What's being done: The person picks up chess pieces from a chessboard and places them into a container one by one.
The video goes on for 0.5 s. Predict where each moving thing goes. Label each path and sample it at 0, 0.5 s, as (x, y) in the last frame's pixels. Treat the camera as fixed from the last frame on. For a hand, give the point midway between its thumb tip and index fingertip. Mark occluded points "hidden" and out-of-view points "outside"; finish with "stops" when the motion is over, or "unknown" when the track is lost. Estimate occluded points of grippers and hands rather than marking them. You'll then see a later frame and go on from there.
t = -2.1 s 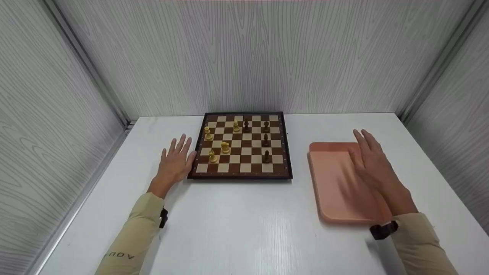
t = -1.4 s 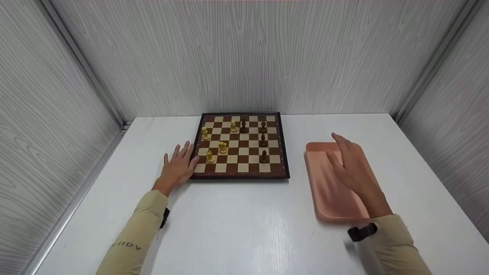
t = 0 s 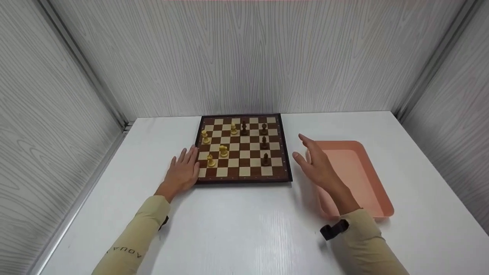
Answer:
right hand: (293, 140) (278, 142)

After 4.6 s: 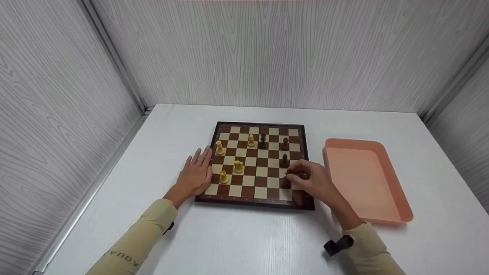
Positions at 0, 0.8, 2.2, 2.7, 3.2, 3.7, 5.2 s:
dark brown chess piece: (287, 180) (296, 176) (341, 156) (349, 156) (352, 157) (355, 158) (362, 212)
right hand: (284, 170) (292, 168) (339, 150) (347, 148) (350, 150) (354, 150) (313, 145)

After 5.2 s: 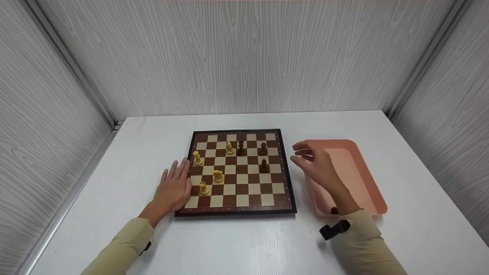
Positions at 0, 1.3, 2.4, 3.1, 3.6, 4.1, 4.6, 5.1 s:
dark brown chess piece: (264, 166) (264, 166) (264, 167) (264, 167) (265, 166) (274, 163) (282, 161) (291, 156)
right hand: (289, 149) (259, 156) (260, 158) (260, 159) (260, 155) (272, 154) (277, 153) (289, 149)

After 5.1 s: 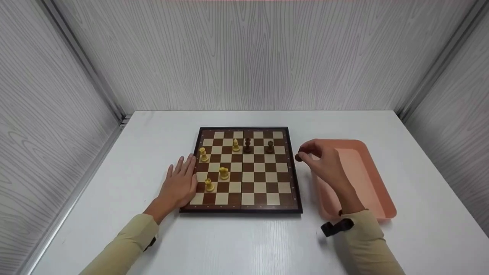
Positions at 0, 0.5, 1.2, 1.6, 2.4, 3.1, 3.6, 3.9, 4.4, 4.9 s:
dark brown chess piece: (300, 156) (316, 152) (329, 152) (350, 159) stops
right hand: (296, 148) (311, 144) (322, 143) (328, 142) (314, 144) (286, 142) (275, 140) (273, 140) (268, 139) (266, 140)

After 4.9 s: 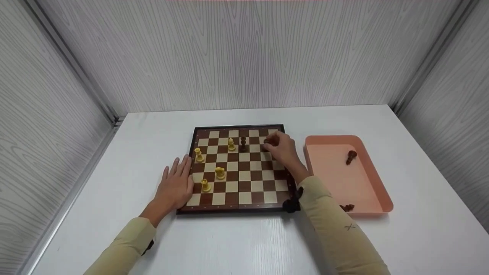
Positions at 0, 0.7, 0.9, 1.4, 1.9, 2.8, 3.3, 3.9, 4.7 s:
dark brown chess piece: (266, 146) (266, 146) (266, 146) (265, 144) (269, 141) (286, 144) (304, 141) (320, 141) (331, 145)
right hand: (262, 138) (263, 138) (262, 135) (263, 134) (266, 134) (286, 136) (303, 135) (319, 135) (329, 137)

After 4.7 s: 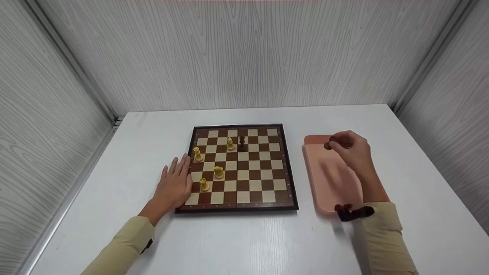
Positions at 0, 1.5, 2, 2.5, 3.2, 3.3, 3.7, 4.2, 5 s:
dark brown chess piece: (329, 144) hidden (340, 159) stops
right hand: (327, 137) (302, 137) (283, 135) (265, 134) (252, 135) (251, 135) (245, 135) (238, 135) (237, 129)

